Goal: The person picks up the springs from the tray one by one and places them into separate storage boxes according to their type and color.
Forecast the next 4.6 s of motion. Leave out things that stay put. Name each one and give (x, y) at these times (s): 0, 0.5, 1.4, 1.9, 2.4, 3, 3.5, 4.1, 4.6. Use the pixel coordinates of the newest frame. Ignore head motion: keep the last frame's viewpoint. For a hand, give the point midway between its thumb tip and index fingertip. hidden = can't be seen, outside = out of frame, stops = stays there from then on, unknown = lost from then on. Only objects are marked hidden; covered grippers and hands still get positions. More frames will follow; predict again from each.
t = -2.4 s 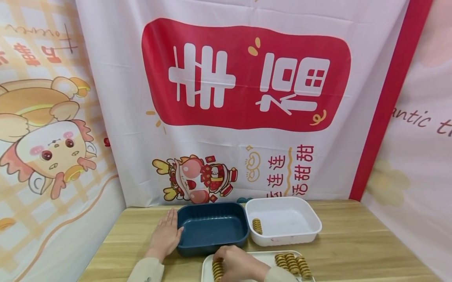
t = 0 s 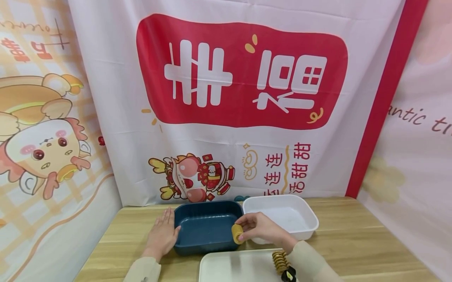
yellow coil spring: (237, 233) (245, 224) (261, 207) (264, 209) (262, 217) (262, 223) stops
right hand: (232, 231) (240, 221) (257, 204) (260, 207) (257, 216) (258, 224) (256, 224) (260, 220) (261, 230)

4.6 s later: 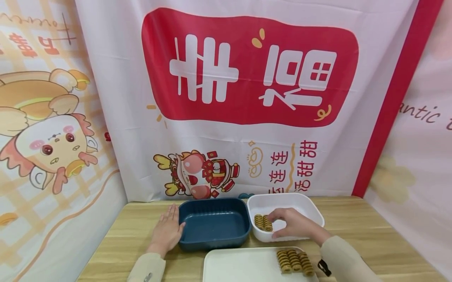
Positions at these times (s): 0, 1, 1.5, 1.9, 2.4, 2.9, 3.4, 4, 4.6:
yellow coil spring: (284, 261) (284, 261) (283, 260) (282, 261) (280, 260) (279, 259) (277, 255) stops
right hand: (265, 229) (278, 258) (276, 261) (275, 261) (271, 262) (272, 261) (269, 257) (267, 256) (268, 254)

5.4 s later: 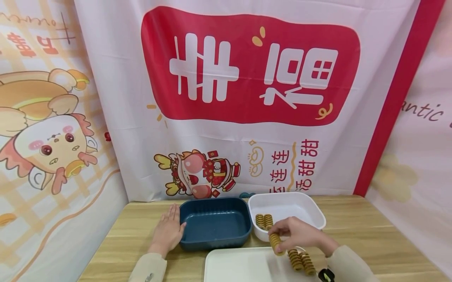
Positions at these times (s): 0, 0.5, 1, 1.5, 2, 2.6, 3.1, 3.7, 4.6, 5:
yellow coil spring: (276, 244) (272, 234) (267, 223) (272, 214) (277, 212) (280, 216) (278, 219) (276, 219) (288, 221) (288, 221)
right hand: (268, 242) (264, 234) (264, 224) (268, 215) (270, 214) (272, 219) (269, 223) (269, 223) (274, 217) (273, 219)

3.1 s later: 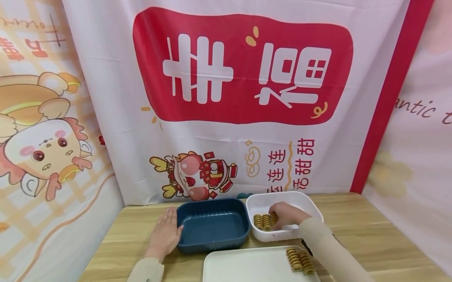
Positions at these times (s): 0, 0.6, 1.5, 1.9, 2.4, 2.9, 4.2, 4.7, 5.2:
yellow coil spring: (274, 220) (274, 220) (309, 220) stops
right hand: (267, 223) (267, 222) (271, 217) (271, 219) (278, 225) (285, 247) (288, 259) stops

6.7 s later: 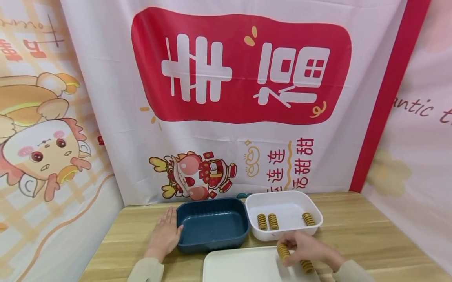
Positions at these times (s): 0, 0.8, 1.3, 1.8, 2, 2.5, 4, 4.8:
yellow coil spring: (284, 253) (281, 244) (281, 237) (283, 227) (284, 224) (281, 213) (283, 215) (279, 218)
right hand: (277, 255) (275, 242) (275, 235) (276, 225) (277, 221) (275, 211) (276, 218) (273, 220)

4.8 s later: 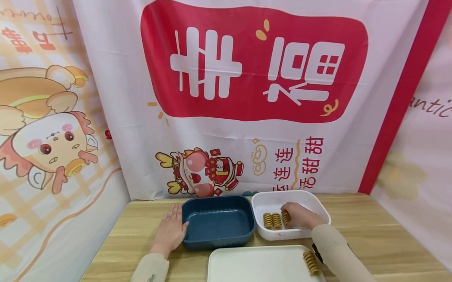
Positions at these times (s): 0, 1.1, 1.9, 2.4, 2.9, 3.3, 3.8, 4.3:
right hand: (280, 219) (283, 215) (282, 219) (287, 229) (296, 245) (303, 256) (303, 264) (301, 267)

